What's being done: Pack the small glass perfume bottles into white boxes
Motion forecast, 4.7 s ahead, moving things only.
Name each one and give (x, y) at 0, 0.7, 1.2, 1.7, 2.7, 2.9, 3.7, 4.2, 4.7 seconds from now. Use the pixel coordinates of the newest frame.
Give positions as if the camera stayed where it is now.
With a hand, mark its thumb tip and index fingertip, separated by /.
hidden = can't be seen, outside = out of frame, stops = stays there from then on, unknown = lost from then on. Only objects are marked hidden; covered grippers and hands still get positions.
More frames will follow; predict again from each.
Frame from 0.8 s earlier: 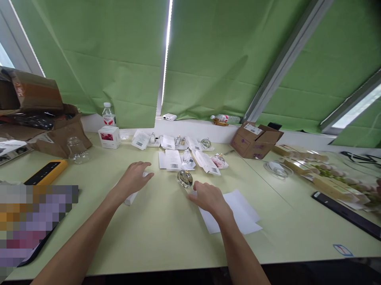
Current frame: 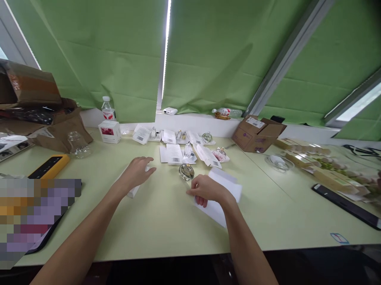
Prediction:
white folding cardboard box insert: (220, 196) (205, 197) (191, 197) (176, 192) (154, 165) (155, 165) (160, 164) (162, 161) (167, 160)
left hand: (155, 167)/(154, 161) (161, 169)/(159, 162) (166, 169)/(166, 173) (160, 178)/(160, 179) (144, 149)/(143, 150) (146, 150)/(145, 151) (152, 155)/(150, 156) (151, 152)/(153, 153) (144, 142)/(159, 154)
right hand: (188, 193)/(197, 197) (182, 174)/(183, 187) (179, 171)/(172, 173) (182, 169)/(173, 162) (167, 178)/(171, 165) (169, 177)/(176, 163) (172, 174)/(181, 163) (172, 173)/(173, 168) (173, 170)/(172, 175)

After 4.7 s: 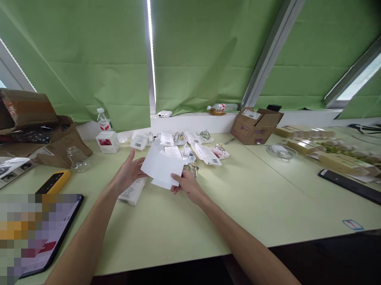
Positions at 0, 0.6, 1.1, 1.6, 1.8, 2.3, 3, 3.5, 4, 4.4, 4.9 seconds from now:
left hand: (138, 150)/(155, 159) (155, 167)/(160, 166) (159, 169)/(164, 169) (162, 168)/(164, 165) (161, 168)/(162, 165) (158, 165)/(163, 165) (160, 166)/(166, 167) (159, 164)/(162, 164) (156, 161)/(160, 163) (157, 163)/(161, 165) (158, 164)/(163, 167)
right hand: (172, 174)/(171, 179) (172, 175)/(174, 181) (174, 177)/(174, 182) (173, 175)/(176, 181) (174, 170)/(176, 179) (182, 162)/(178, 174) (178, 166)/(174, 177) (176, 170)/(172, 172) (170, 178)/(173, 157) (170, 179)/(173, 157) (171, 175)/(173, 159)

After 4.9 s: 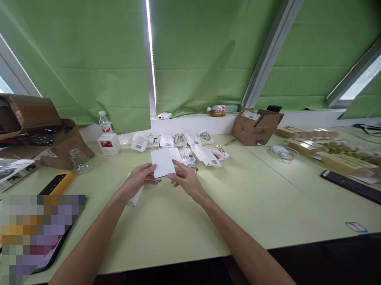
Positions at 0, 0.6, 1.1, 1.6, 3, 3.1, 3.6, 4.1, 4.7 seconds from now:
white folding cardboard box insert: (163, 163) (163, 163) (163, 163) (163, 164) (163, 163) (163, 163) (165, 167) (163, 171) (163, 171)
right hand: (170, 176)/(172, 160) (170, 175)/(173, 161) (170, 175)/(173, 162) (170, 174)/(173, 163) (171, 174)/(169, 166) (171, 174)/(169, 168) (172, 172)/(169, 176) (169, 174)/(164, 180) (168, 176)/(164, 183)

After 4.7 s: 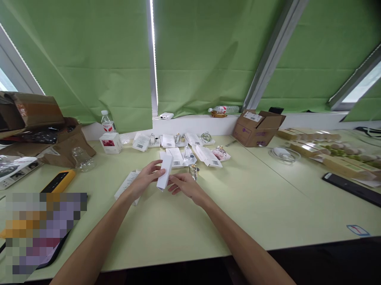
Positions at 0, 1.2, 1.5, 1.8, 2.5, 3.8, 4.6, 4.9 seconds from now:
white folding cardboard box insert: (165, 171) (170, 169) (169, 170) (169, 171) (165, 170) (167, 175) (167, 180) (167, 180)
translucent plastic box with printed label: (128, 187) (128, 187) (128, 187) (128, 187) (128, 187) (128, 187) (136, 189) (137, 189)
left hand: (164, 169)/(166, 162) (172, 181)/(164, 160) (166, 170)/(164, 164) (168, 173)/(167, 163) (169, 173)/(165, 159) (161, 164)/(168, 171) (147, 169)/(143, 172) (147, 170)/(141, 175)
right hand: (170, 176)/(165, 183) (171, 175)/(171, 178) (173, 174)/(173, 172) (173, 174)/(172, 174) (172, 172)/(167, 173) (172, 174)/(172, 173) (173, 175)/(172, 180) (172, 175)/(172, 179)

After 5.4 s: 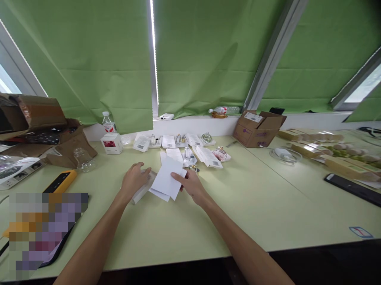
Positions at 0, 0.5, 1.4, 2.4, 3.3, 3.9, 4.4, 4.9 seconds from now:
white folding cardboard box insert: (168, 179) (168, 179) (168, 178) (170, 177) (172, 171) (171, 154) (180, 151) (175, 153)
translucent plastic box with printed label: (142, 186) (142, 188) (148, 173) (154, 171) (151, 174) (152, 175) (159, 175) (165, 173)
left hand: (150, 168)/(145, 165) (148, 172)/(146, 176) (145, 158)/(146, 158) (154, 162)/(155, 164) (156, 166)/(156, 164) (156, 166)/(156, 163) (163, 169)/(161, 166) (170, 176)/(169, 164)
right hand: (173, 174)/(173, 177) (173, 174)/(172, 178) (173, 174)/(173, 178) (175, 172)/(175, 174) (177, 166)/(177, 167) (175, 151)/(177, 151) (186, 148)/(186, 148) (181, 152)/(181, 152)

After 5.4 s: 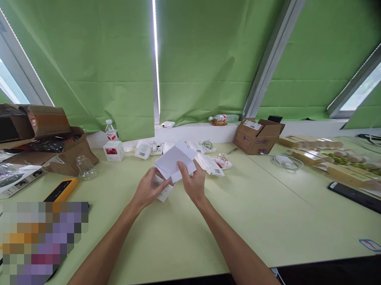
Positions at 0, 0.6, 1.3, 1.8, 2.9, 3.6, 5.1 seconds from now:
left hand: (168, 180)/(165, 173) (167, 179)/(163, 172) (167, 178)/(159, 161) (166, 178)/(163, 163) (165, 177)/(164, 165) (165, 177)/(165, 167) (160, 174)/(163, 169)
right hand: (181, 163)/(180, 160) (183, 163)/(182, 160) (182, 165)/(181, 164) (180, 165)/(181, 165) (172, 169)/(175, 170) (172, 170)/(174, 173) (167, 173)/(173, 176)

